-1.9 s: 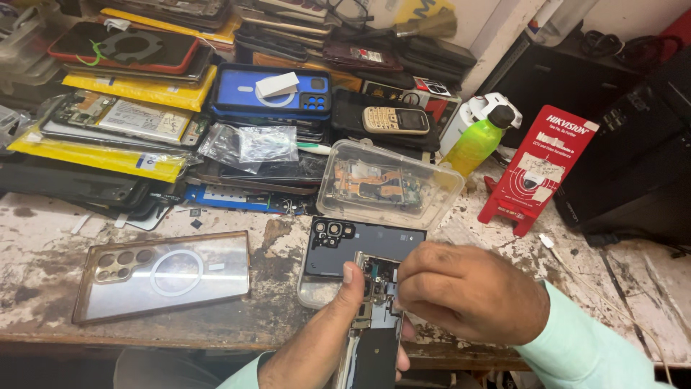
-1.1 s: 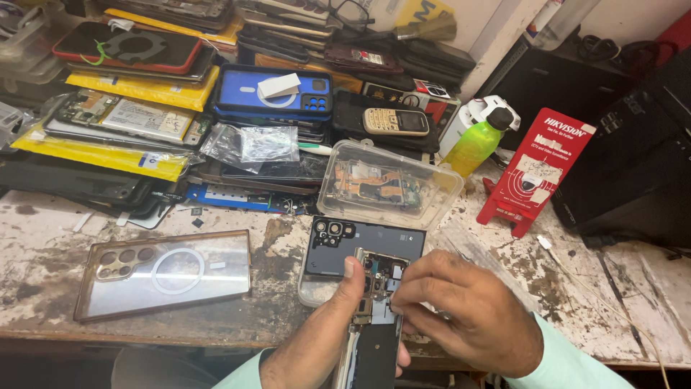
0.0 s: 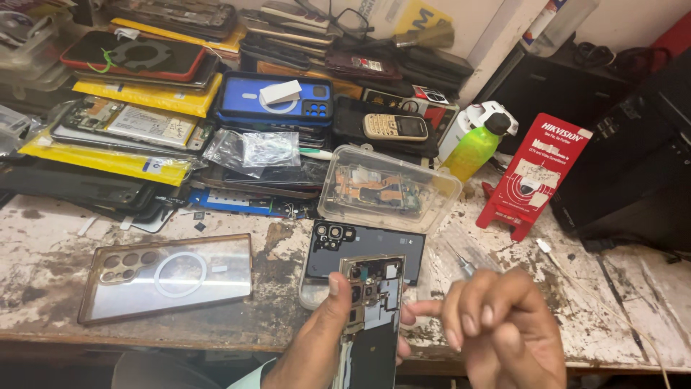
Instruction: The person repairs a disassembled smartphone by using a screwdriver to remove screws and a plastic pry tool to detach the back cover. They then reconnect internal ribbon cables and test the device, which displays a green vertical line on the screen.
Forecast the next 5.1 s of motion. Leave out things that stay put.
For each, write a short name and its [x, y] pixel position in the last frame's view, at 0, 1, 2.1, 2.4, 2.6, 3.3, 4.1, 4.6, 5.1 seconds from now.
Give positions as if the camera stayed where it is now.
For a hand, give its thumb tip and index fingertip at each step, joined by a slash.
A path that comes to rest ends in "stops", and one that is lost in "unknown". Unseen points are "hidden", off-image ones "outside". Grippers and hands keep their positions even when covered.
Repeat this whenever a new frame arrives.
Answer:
opened smartphone: [369, 330] [371, 331] [369, 331] [365, 326] [364, 325] [363, 326] [341, 313] stops
black wireless charging coil with gray shield plate: [375, 344] [375, 345] [375, 345] [372, 342] [372, 340] [370, 341] [352, 329] [351, 327] [357, 331]
left hand: [331, 274]/[392, 282] [336, 284]/[393, 298] [328, 284]/[392, 300] [321, 285]/[380, 289] [322, 282]/[370, 288] [318, 282]/[383, 288] [267, 272]/[364, 262] [273, 283]/[361, 256] [279, 285]/[364, 263]
right hand: [489, 320]/[483, 324] [490, 303]/[473, 301] [505, 307]/[482, 322] [501, 368]/[463, 383] [488, 374]/outside [508, 315]/[477, 327] [383, 356]/[398, 335] [382, 351]/[395, 333] [396, 357]/[400, 335]

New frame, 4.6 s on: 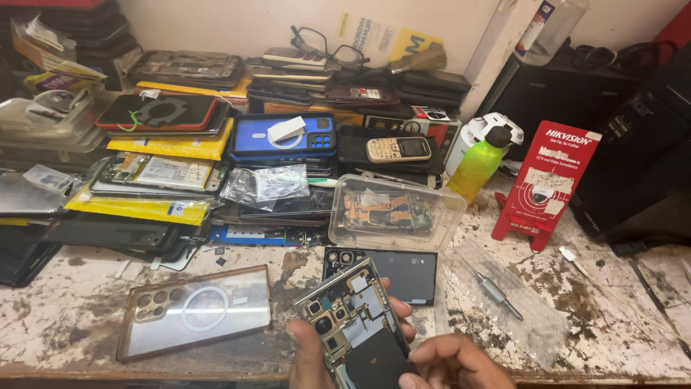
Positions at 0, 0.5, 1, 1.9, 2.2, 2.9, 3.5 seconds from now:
opened smartphone: [356, 335] [359, 338] [355, 334] [360, 337] [364, 342] [363, 343] [374, 344]
black wireless charging coil with gray shield plate: [373, 351] [378, 355] [371, 350] [372, 353] [379, 358] [374, 359] [383, 360]
left hand: [289, 313]/[375, 279] [295, 314]/[379, 286] [289, 301]/[379, 281] [295, 296]/[388, 286] [303, 299]/[392, 285] [303, 298]/[388, 289] [312, 289]/[382, 289]
right hand: [408, 374]/[420, 354] [423, 380]/[424, 356] [413, 377]/[418, 364] [427, 384]/[421, 373] [442, 380]/[433, 364] [415, 362]/[416, 346] outside/[396, 344]

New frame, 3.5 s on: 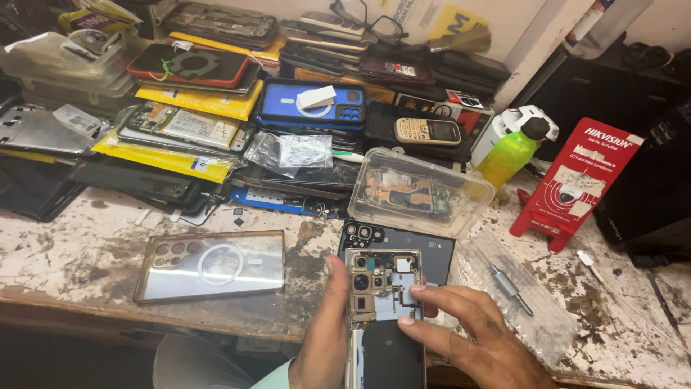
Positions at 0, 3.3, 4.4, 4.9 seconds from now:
opened smartphone: [385, 322] hidden [370, 350] [370, 346]
black wireless charging coil with gray shield plate: [393, 338] hidden [383, 365] [383, 364]
thin flat pry tool: hidden outside [389, 324] [388, 317]
right hand: [426, 376]/[406, 325] outside [401, 336]/[406, 334] [397, 326]/[399, 322]

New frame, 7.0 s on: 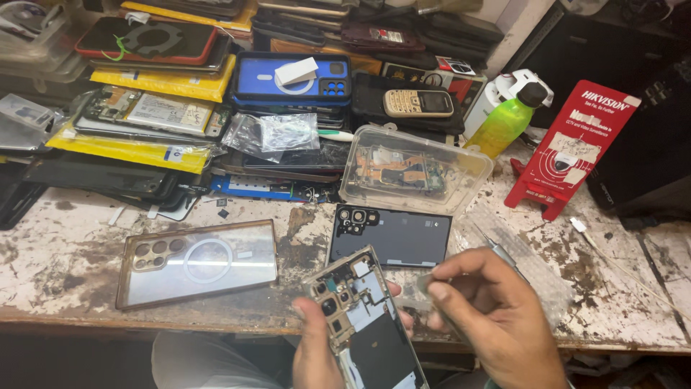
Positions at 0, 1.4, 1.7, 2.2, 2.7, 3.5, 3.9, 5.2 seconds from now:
opened smartphone: [365, 327] [352, 284] [356, 289] [362, 295] [367, 299] [363, 296] [346, 297] [317, 292]
black wireless charging coil with gray shield plate: [379, 340] [368, 292] [385, 296] [390, 306] [392, 310] [396, 313] [443, 272] [390, 276]
thin flat pry tool: [434, 294] [533, 276] stops
left hand: [290, 303]/[369, 278] [276, 255]/[375, 230] [285, 263]/[381, 238] [291, 271]/[381, 245] [302, 274]/[381, 247] [304, 272]/[376, 252] [270, 271]/[348, 240] [231, 262]/[324, 233]
right hand: [436, 291]/[437, 280] [407, 340]/[412, 293] [426, 323]/[429, 294] [418, 315]/[412, 289] [407, 301]/[403, 280] [408, 304]/[404, 282] [453, 274]/[455, 246] [369, 242]/[359, 205]

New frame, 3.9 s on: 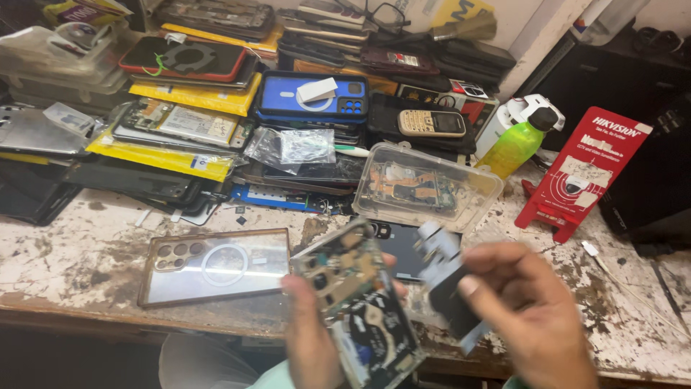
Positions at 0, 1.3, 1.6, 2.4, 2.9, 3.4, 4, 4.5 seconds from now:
opened smartphone: [356, 308] [328, 302] [330, 299] [361, 312] [366, 313] [364, 311] [371, 310] [380, 313]
black wireless charging coil with gray shield plate: [452, 290] [399, 296] [397, 291] [401, 268] stops
left hand: [284, 279]/[360, 253] [248, 268]/[337, 245] [254, 268]/[340, 243] [288, 261]/[387, 268] [304, 267]/[380, 263] [294, 260]/[384, 265] [305, 270]/[384, 265] [337, 283]/[394, 269]
right hand: [462, 292]/[465, 264] [380, 256]/[372, 219] [387, 258]/[383, 222] [413, 295]/[405, 278] [385, 316]/[391, 283] [402, 317]/[409, 301] [401, 327]/[407, 297] [399, 323]/[404, 295]

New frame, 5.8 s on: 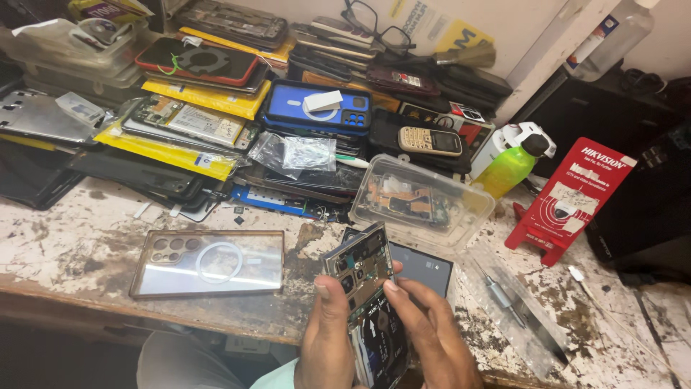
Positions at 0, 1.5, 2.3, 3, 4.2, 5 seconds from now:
opened smartphone: [369, 306] [401, 295] [429, 305] [445, 306] [441, 312] [437, 311]
left hand: [316, 277]/[379, 263] [415, 340]/[386, 246] [456, 377]/[394, 252] [453, 358]/[400, 255] [451, 363]/[401, 258] [458, 376]/[397, 259]
right hand: [376, 360]/[390, 288] [419, 340]/[401, 280] [474, 326]/[451, 287] [487, 327]/[454, 298] [481, 331]/[452, 302] [478, 328]/[446, 308]

